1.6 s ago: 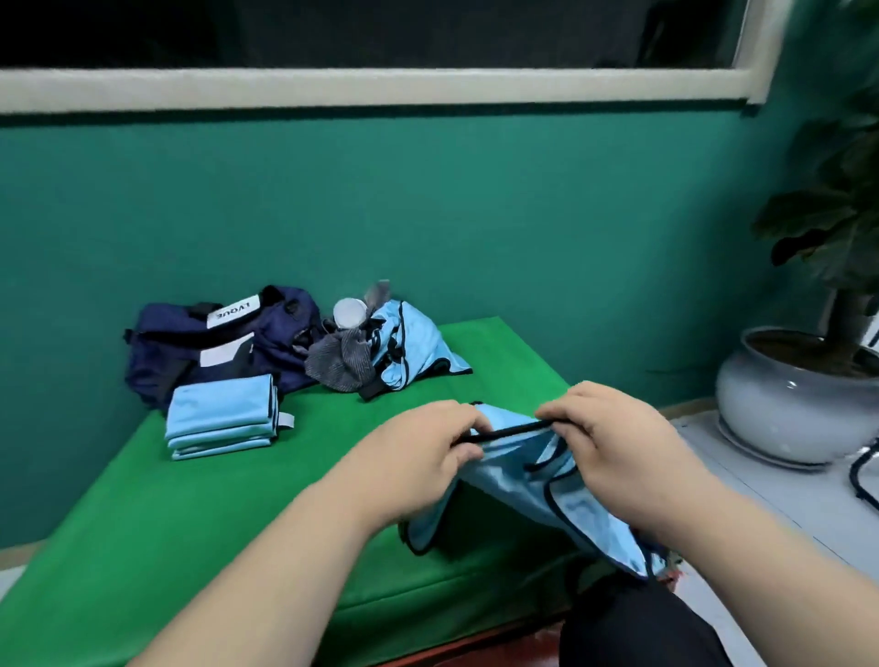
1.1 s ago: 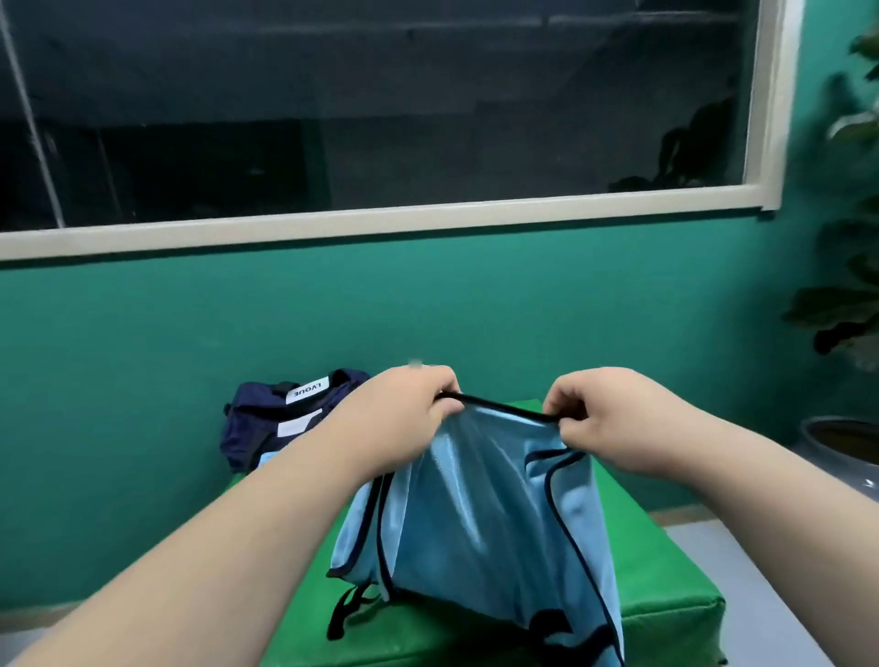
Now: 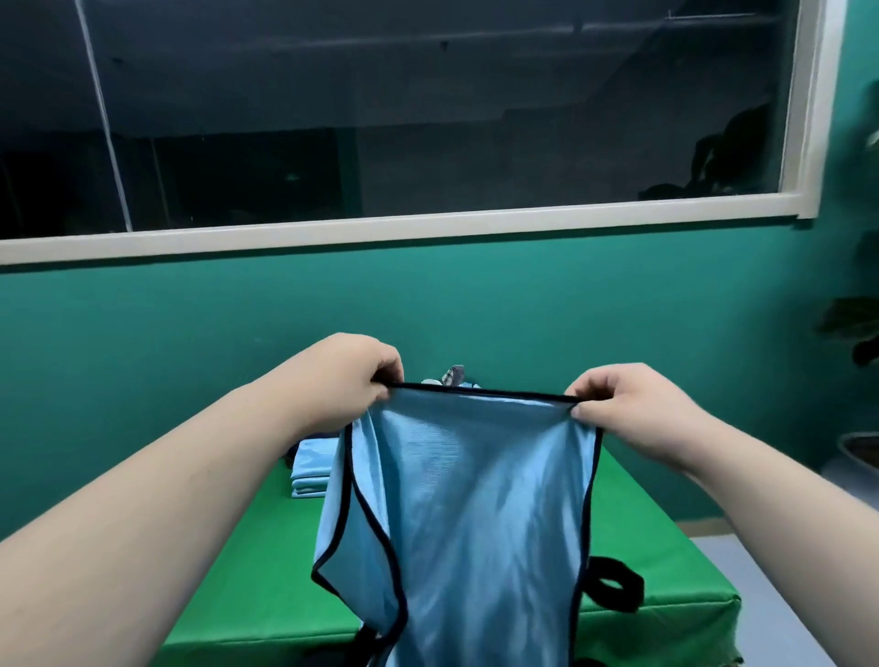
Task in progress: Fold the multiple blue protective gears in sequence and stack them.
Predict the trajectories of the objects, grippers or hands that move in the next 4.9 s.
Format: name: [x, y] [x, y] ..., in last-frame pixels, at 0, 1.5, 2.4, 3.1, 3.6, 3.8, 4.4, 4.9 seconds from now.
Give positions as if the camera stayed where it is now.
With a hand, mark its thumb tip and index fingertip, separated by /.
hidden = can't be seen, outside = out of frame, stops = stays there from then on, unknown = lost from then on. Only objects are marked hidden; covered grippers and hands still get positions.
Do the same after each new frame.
light blue vest with black trim: [474, 529] [509, 486] [472, 358] [476, 323] [489, 498] [494, 514] [496, 529] [492, 532]
left hand: [383, 385]/[402, 384] [312, 384]/[313, 380] [354, 314]/[356, 310] [353, 354]/[349, 349] [351, 515]/[362, 499] [359, 501]/[371, 486] [397, 474]/[404, 465] [418, 530]/[420, 524]
right hand: [580, 416]/[565, 415] [687, 374]/[672, 354] [585, 305]/[579, 296] [599, 296]/[607, 289] [622, 455]/[614, 446] [604, 461]/[597, 447] [567, 461]/[560, 456] [547, 506]/[535, 501]

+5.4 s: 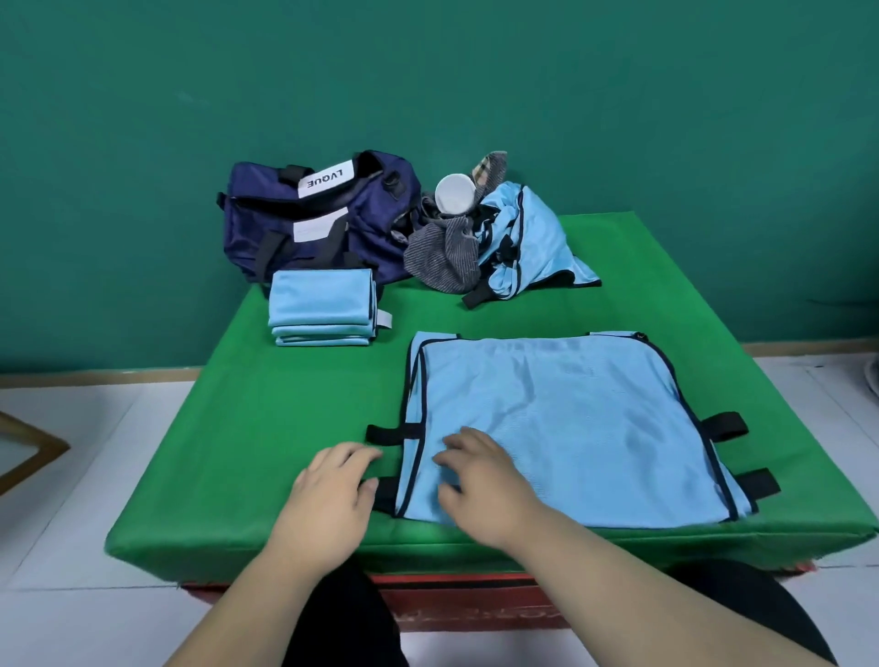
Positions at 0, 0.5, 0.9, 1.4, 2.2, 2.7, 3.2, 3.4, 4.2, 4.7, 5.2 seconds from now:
left hand: [374, 475]/[381, 449] [347, 479]/[362, 477] [385, 456]/[400, 419] [365, 453]/[367, 414] [462, 433]/[456, 399] [700, 475]/[687, 432] [715, 478]/[691, 430] [732, 486]/[696, 433] [743, 484]/[693, 434] [750, 488]/[698, 425] [675, 470]/[665, 438]
right hand: [444, 479]/[433, 453] [409, 497]/[412, 445] [401, 501]/[414, 449] [401, 499]/[406, 436] [556, 480]/[543, 440] [732, 503]/[756, 504] [740, 496]/[752, 508] [748, 480]/[753, 479] [742, 425]/[742, 401] [743, 413]/[722, 409] [716, 465]/[708, 452]

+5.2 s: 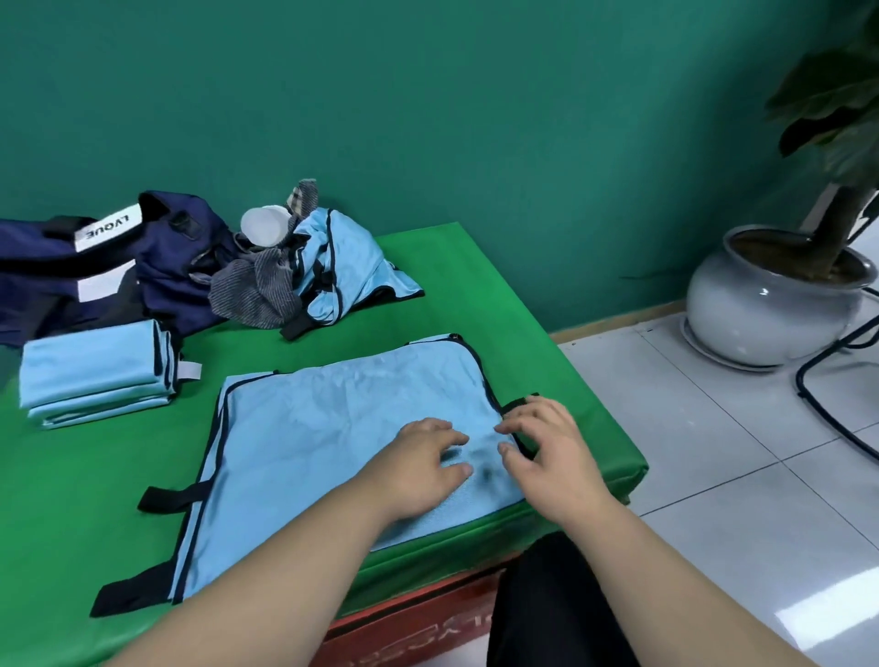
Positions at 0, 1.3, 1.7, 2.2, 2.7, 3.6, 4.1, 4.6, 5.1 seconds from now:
light blue vest with black trim: [350, 447] [352, 470] [354, 468] [351, 468] [352, 470] [353, 475] [338, 527] [339, 459] [341, 438]
left hand: [469, 460]/[466, 431] [172, 619]/[181, 598] [167, 609]/[168, 598] [168, 610]/[169, 595] [172, 613]/[178, 567] [172, 605]/[167, 605] [102, 647]/[87, 658] [157, 454]/[151, 456] [206, 431]/[202, 413]
right hand: [501, 447]/[496, 435] [528, 504]/[518, 498] [530, 494]/[527, 482] [529, 489]/[529, 479] [528, 478]/[528, 472] [534, 493]/[533, 493] [560, 506]/[555, 501] [494, 378]/[501, 383] [443, 366]/[438, 345]

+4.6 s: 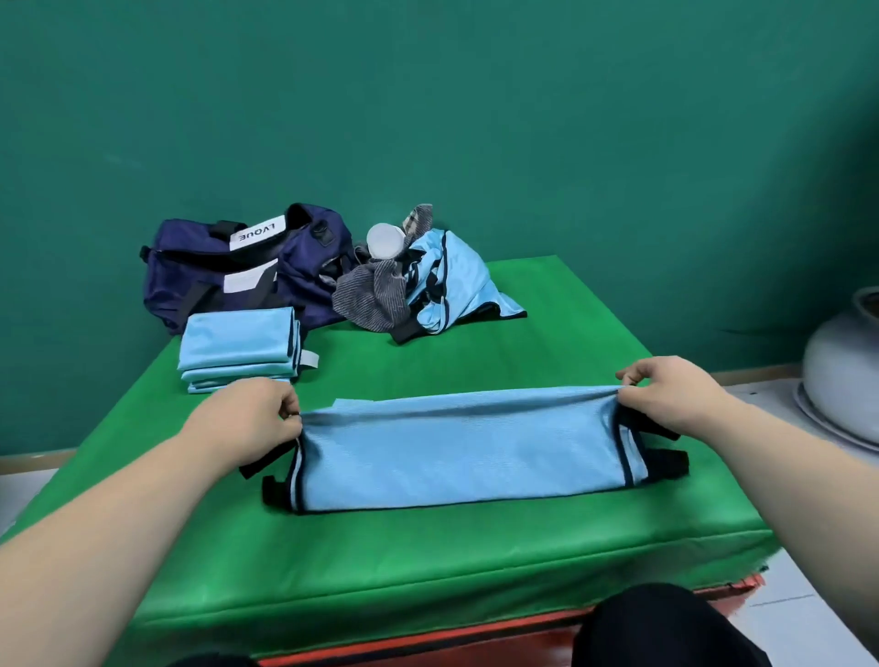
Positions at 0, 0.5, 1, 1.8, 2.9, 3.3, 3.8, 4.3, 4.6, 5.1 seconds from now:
light blue vest with black trim: [464, 448] [459, 432] [425, 438] [368, 436] [384, 251] [354, 15] [410, 468] [409, 465] [414, 463] [419, 462]
left hand: [295, 420]/[290, 420] [335, 407]/[331, 391] [356, 510]/[351, 459] [317, 454]/[299, 407] [307, 174]/[310, 81] [256, 25]/outside [384, 528]/[390, 483] [372, 513]/[387, 480] [364, 491]/[370, 466] [348, 411]/[333, 390]
right hand: [620, 394]/[628, 401] [557, 381]/[550, 360] [375, 411]/[357, 402] [351, 378]/[335, 377] [461, 142]/[425, 56] outside [491, 508]/[475, 482] [490, 508]/[471, 494] [489, 471]/[476, 467] [462, 400]/[455, 398]

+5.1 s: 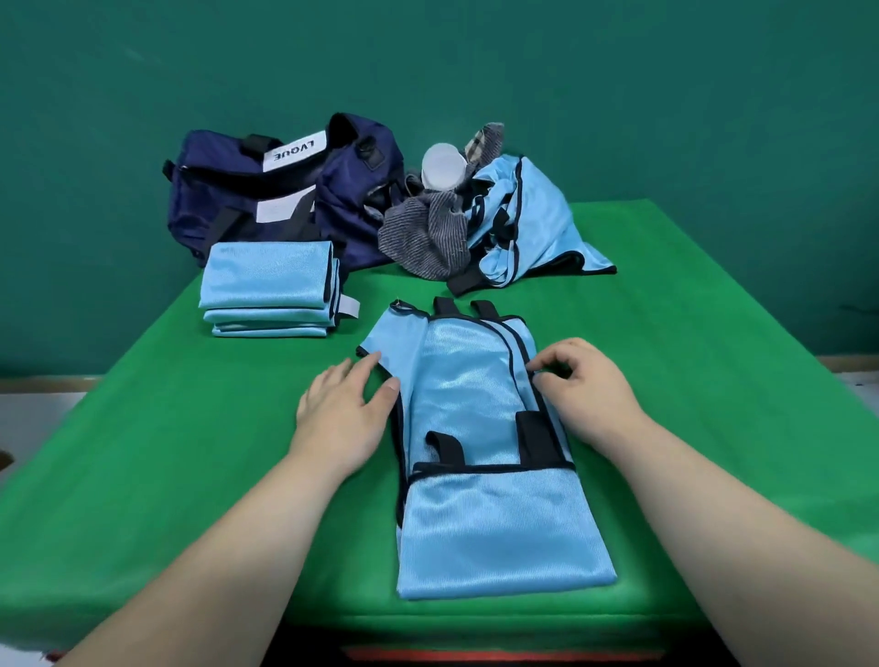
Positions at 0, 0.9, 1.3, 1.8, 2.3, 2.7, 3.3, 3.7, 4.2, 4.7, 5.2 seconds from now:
light blue vest with black trim: [481, 451] [491, 453] [489, 450] [490, 450] [490, 450] [494, 448] [494, 450] [494, 450] [492, 451] [499, 448] [488, 383]
left hand: [393, 376]/[375, 347] [510, 334]/[531, 329] [437, 364]/[449, 342] [433, 365]/[432, 329] [436, 366]/[439, 331] [443, 374]/[452, 333] [436, 364]/[442, 326] [420, 443]/[426, 401] [446, 549]/[441, 477] [443, 478]/[435, 434] [435, 341]/[438, 305]
right hand: [537, 375]/[528, 372] [543, 335]/[542, 315] [517, 349]/[517, 339] [496, 346]/[490, 339] [501, 348]/[491, 344] [520, 341]/[513, 334] [528, 340]/[522, 322] [553, 430]/[547, 409] [562, 522]/[544, 495] [570, 466]/[574, 458] [538, 332]/[521, 325]

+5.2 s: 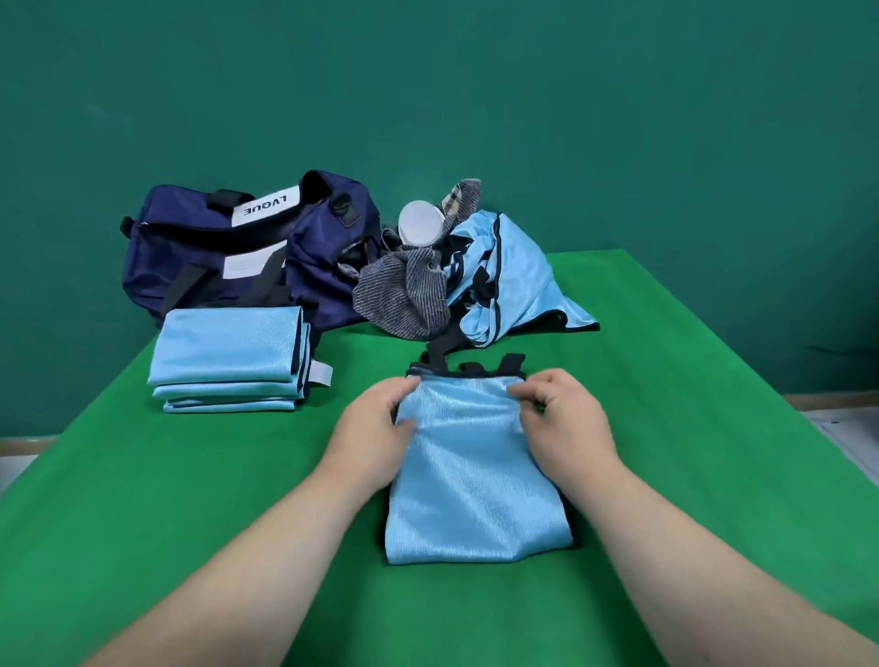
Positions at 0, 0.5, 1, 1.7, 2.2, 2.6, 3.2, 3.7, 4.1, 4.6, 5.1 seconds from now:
light blue vest with black trim: [474, 465] [493, 535] outside outside outside outside [520, 650] outside [497, 623] [481, 585] [482, 587]
left hand: [414, 416]/[417, 375] [401, 485]/[433, 428] [485, 608]/[459, 503] [466, 619]/[447, 504] outside/[444, 585] outside outside outside [421, 601]/[389, 526] [414, 562]/[386, 495] [492, 642]/[460, 522]
right hand: [525, 403]/[507, 395] [517, 455]/[509, 428] [498, 552]/[494, 473] outside/[511, 521] [530, 621]/[529, 526] outside outside outside [563, 537]/[586, 547] [539, 491]/[564, 495] [512, 592]/[493, 492]

